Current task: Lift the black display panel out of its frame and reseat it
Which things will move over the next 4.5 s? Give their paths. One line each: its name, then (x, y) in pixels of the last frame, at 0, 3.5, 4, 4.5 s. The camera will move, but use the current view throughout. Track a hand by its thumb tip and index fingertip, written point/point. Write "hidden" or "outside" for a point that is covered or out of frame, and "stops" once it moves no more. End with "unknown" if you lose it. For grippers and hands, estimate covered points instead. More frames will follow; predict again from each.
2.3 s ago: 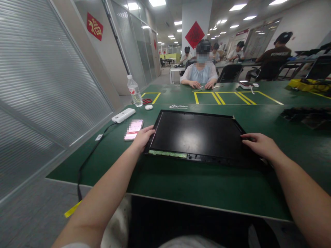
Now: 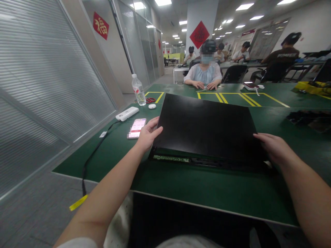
black display panel: (208, 127) hidden (278, 124) (268, 122)
left hand: (164, 128)/(164, 120) (161, 127)/(166, 129) stops

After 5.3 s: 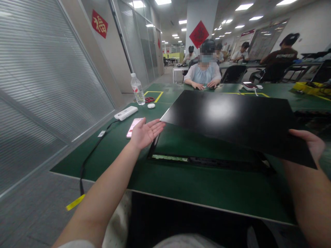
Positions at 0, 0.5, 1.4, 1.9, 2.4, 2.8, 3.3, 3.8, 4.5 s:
black display panel: (241, 120) (222, 120) (228, 105) (212, 126) (211, 129) (210, 130) (209, 130) stops
left hand: (146, 118)/(160, 120) (152, 122)/(157, 118) (162, 131)/(155, 124) (166, 138)/(161, 123) (167, 141)/(162, 128) (167, 142)/(162, 128) (167, 142)/(163, 127) (167, 143)/(162, 128) (167, 144)/(165, 124)

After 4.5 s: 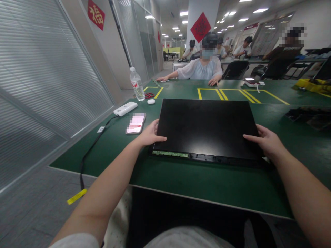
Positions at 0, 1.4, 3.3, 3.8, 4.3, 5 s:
black display panel: (207, 127) (207, 128) (205, 129) (204, 130) (203, 132) (202, 133)
left hand: (167, 140)/(165, 120) (166, 139)/(166, 120) (165, 140)/(164, 122) (165, 140)/(164, 124) (166, 140)/(163, 129) (166, 140)/(163, 129)
right hand: (241, 137)/(245, 125) (240, 137)/(244, 126) (240, 137)/(244, 128) (239, 137)/(240, 128) (238, 137)/(241, 130) (237, 138)/(241, 132)

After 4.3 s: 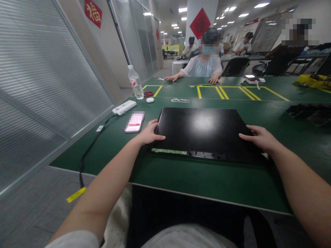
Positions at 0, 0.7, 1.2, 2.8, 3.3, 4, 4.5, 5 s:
left hand: (165, 138)/(162, 127) (165, 138)/(162, 128) (165, 139)/(162, 128) (158, 130)/(157, 127) (157, 130)/(156, 127) (156, 129)/(156, 126) (156, 127)/(160, 125) (158, 124)/(157, 119)

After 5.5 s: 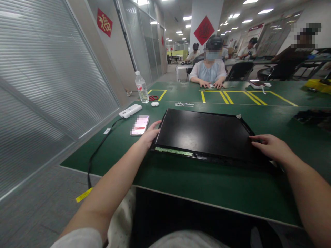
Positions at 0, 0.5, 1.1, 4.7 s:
black display panel: (205, 132) (206, 130) (205, 131) (284, 123)
left hand: (166, 129)/(161, 121) (167, 124)/(166, 123) (163, 124)/(165, 123) (167, 133)/(169, 133)
right hand: (252, 142)/(249, 140) (249, 142)/(248, 139) (248, 141)/(247, 137) (285, 137)/(293, 133)

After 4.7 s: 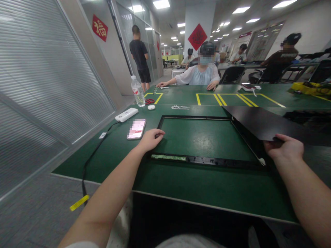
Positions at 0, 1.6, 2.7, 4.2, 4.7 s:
black display panel: (273, 124) (193, 125) (194, 128) (199, 132) (200, 133)
left hand: (164, 136)/(166, 136) (146, 121)/(149, 113) (150, 123)/(152, 113) (159, 128)/(160, 120) (160, 130)/(161, 122)

